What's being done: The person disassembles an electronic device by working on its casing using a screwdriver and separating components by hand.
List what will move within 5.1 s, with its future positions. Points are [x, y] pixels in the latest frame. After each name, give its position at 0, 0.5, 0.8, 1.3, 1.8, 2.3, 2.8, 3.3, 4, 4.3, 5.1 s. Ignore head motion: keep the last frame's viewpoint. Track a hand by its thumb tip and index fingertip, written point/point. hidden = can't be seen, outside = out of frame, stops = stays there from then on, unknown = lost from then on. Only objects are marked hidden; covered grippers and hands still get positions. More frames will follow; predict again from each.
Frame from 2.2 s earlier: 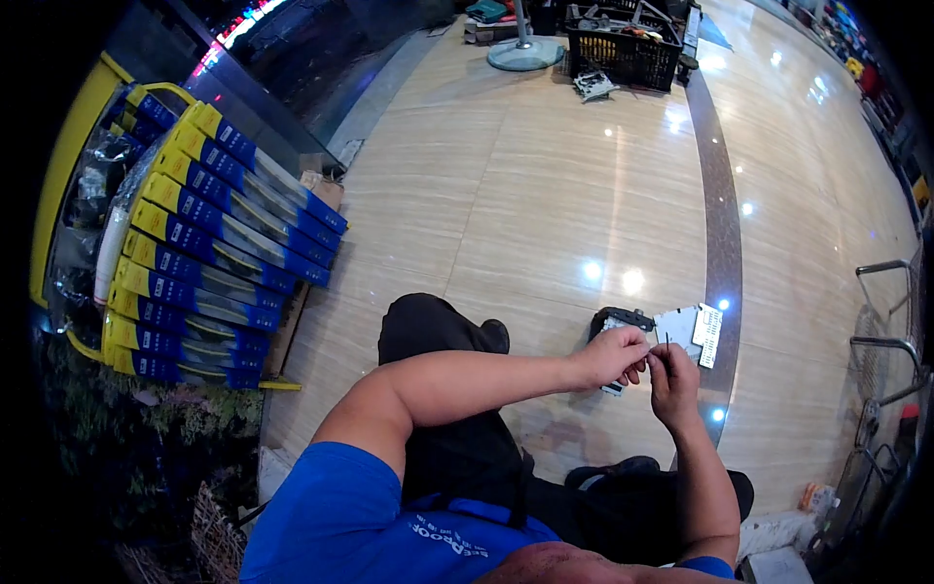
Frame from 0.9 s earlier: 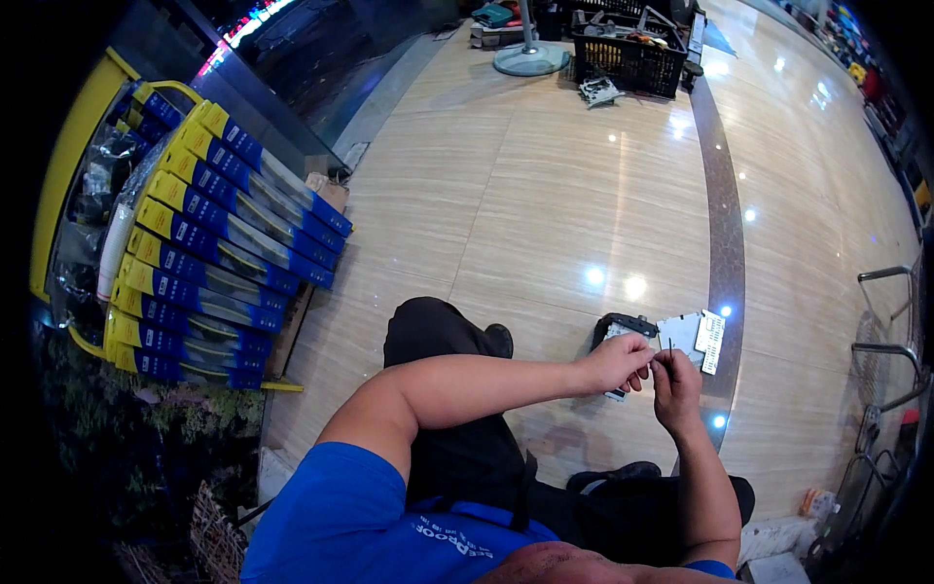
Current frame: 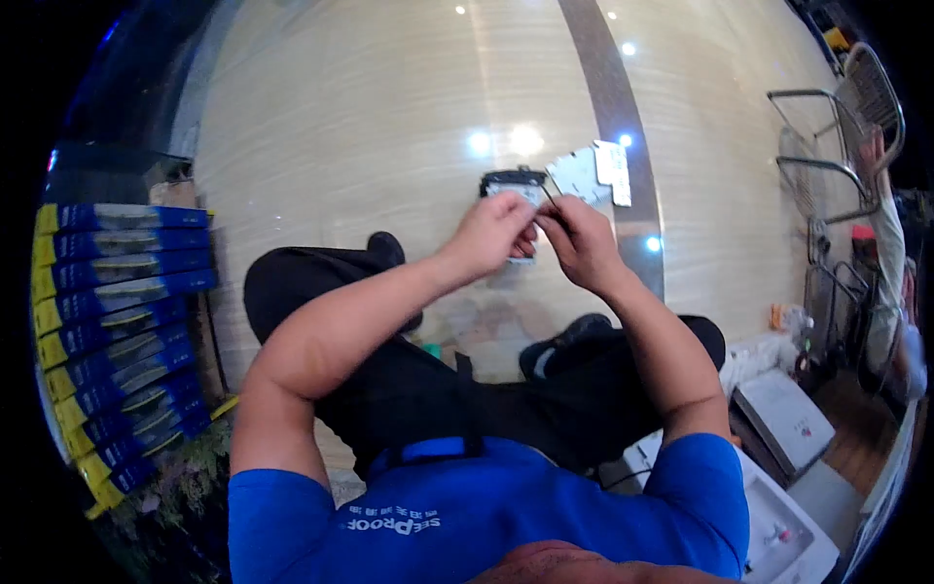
thin black L-shaped key screwdriver: [549, 197] [541, 194] [528, 221] [532, 227] [534, 226] [521, 244] [516, 246] [516, 246] [533, 224] [543, 238] [530, 232]
left hand: [529, 206]/[534, 223] [491, 124]/[507, 128] [477, 113]/[490, 116] [460, 110]/[475, 115] [475, 117]/[486, 119] [486, 126]/[492, 124] [494, 130]/[496, 129] [496, 132]/[498, 131] [507, 135]/[506, 132] [527, 196]/[522, 178] [492, 224]/[485, 207]
right hand: [542, 223]/[544, 214] [536, 218]/[539, 213] [525, 237]/[532, 235] [532, 238]/[541, 237] [536, 235]/[545, 235] [524, 247]/[532, 245] [517, 249]/[526, 249] [518, 249]/[526, 248] [533, 233]/[533, 221] [544, 249]/[539, 232] [531, 257]/[535, 251]

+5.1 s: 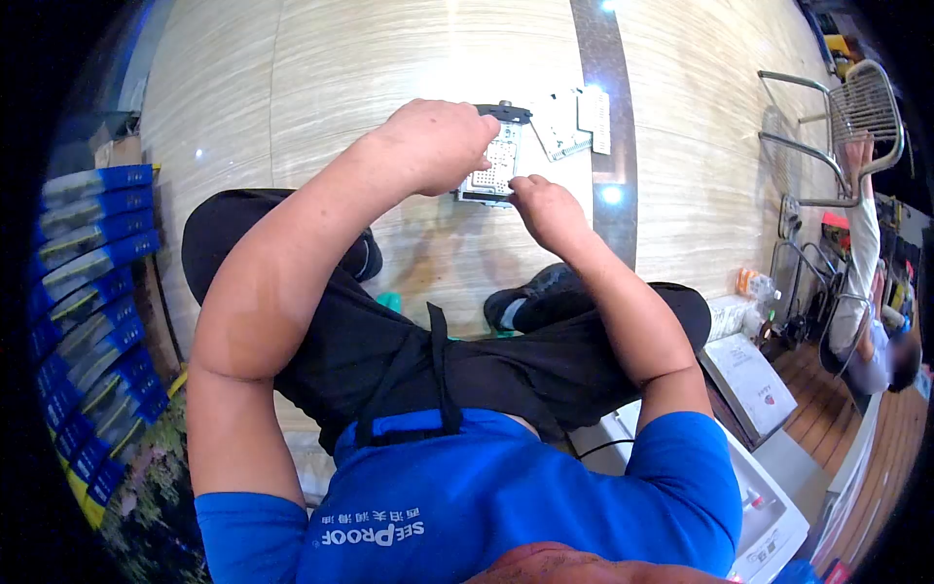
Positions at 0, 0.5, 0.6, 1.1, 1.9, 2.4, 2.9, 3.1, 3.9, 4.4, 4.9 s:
left hand: [480, 159]/[472, 140] [472, 170]/[464, 145] [473, 171]/[464, 146] [474, 173]/[467, 147] [472, 175]/[465, 150] [472, 175]/[467, 148] [469, 172]/[465, 149] [469, 176]/[464, 150] [470, 178]/[464, 151] [468, 180]/[464, 153] [459, 177]/[459, 160]

